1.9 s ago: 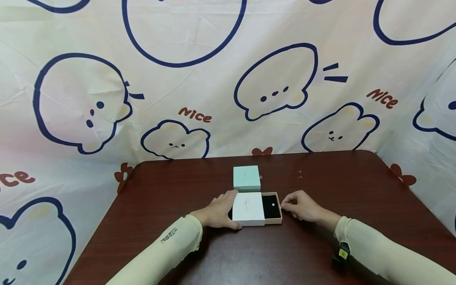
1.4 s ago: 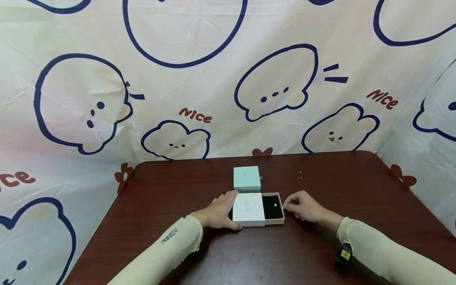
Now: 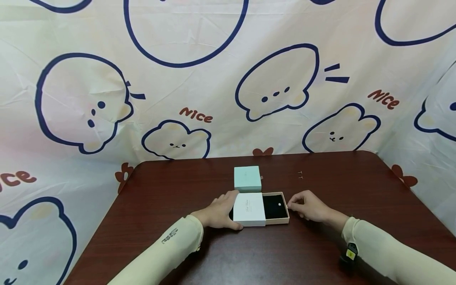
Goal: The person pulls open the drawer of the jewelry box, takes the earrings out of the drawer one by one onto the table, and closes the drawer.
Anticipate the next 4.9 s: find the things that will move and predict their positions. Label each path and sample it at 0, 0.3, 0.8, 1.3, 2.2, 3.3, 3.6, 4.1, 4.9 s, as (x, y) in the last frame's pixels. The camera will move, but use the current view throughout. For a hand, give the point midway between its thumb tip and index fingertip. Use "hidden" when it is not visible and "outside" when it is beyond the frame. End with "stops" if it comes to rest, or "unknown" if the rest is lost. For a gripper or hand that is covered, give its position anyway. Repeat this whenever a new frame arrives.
right hand: (284, 207) (284, 207) (286, 206) (288, 207) (289, 205) (285, 197) (282, 195) (277, 197) (267, 206)

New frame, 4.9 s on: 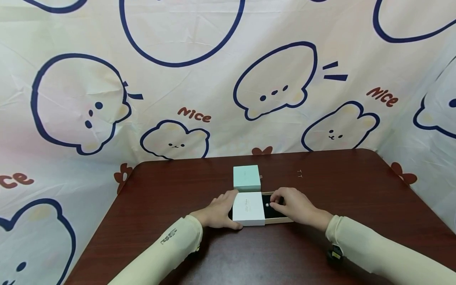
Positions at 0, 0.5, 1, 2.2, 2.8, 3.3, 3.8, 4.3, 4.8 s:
pearl stud earring: (267, 204) (267, 204) (267, 204) (268, 204) (268, 201) (270, 200) (275, 197) (279, 194) (284, 190)
right hand: (267, 205) (263, 205) (262, 206) (262, 205) (263, 203) (266, 202) (270, 199) (276, 196) (279, 192)

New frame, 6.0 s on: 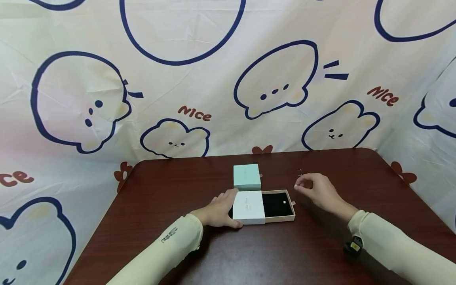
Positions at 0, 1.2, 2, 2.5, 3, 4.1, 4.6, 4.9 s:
pearl stud earring: (295, 186) (302, 187) (303, 193) (304, 194) (307, 195) stops
right hand: (291, 187) (298, 189) (299, 194) (300, 195) (303, 196) stops

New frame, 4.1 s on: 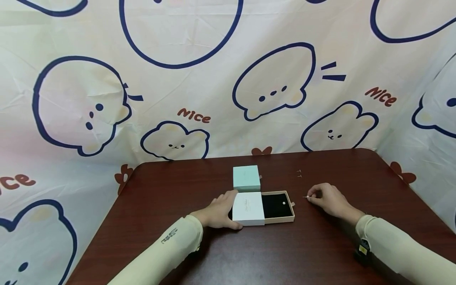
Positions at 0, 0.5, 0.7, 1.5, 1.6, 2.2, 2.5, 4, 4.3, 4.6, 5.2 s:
right hand: (304, 198) (303, 198) (304, 198) (303, 198) (303, 198) (303, 197) (302, 196) (291, 197) (289, 198) (287, 199) (283, 201)

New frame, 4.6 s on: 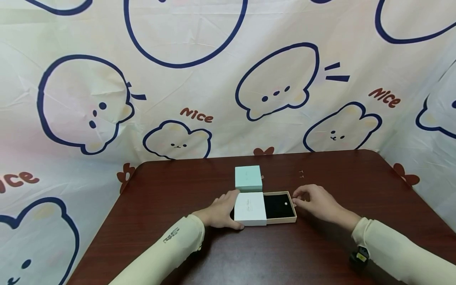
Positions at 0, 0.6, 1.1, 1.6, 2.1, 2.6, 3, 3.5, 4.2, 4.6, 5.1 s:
right hand: (289, 200) (285, 202) (283, 203) (281, 203) (279, 203) (281, 205) (281, 205) (282, 205) (281, 203) stops

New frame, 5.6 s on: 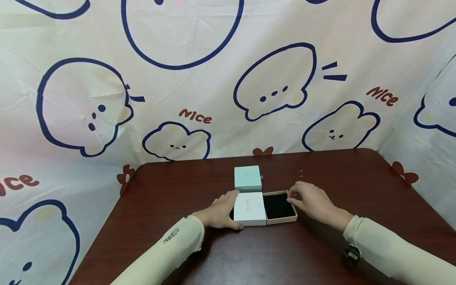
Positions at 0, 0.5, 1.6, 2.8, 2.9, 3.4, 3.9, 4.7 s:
pearl stud earring: (288, 199) (290, 198) (298, 198) (305, 200) (305, 200) (305, 203) (306, 202) (309, 202)
right hand: (283, 200) (285, 200) (294, 200) (300, 202) (300, 202) (300, 204) (301, 204) (304, 204)

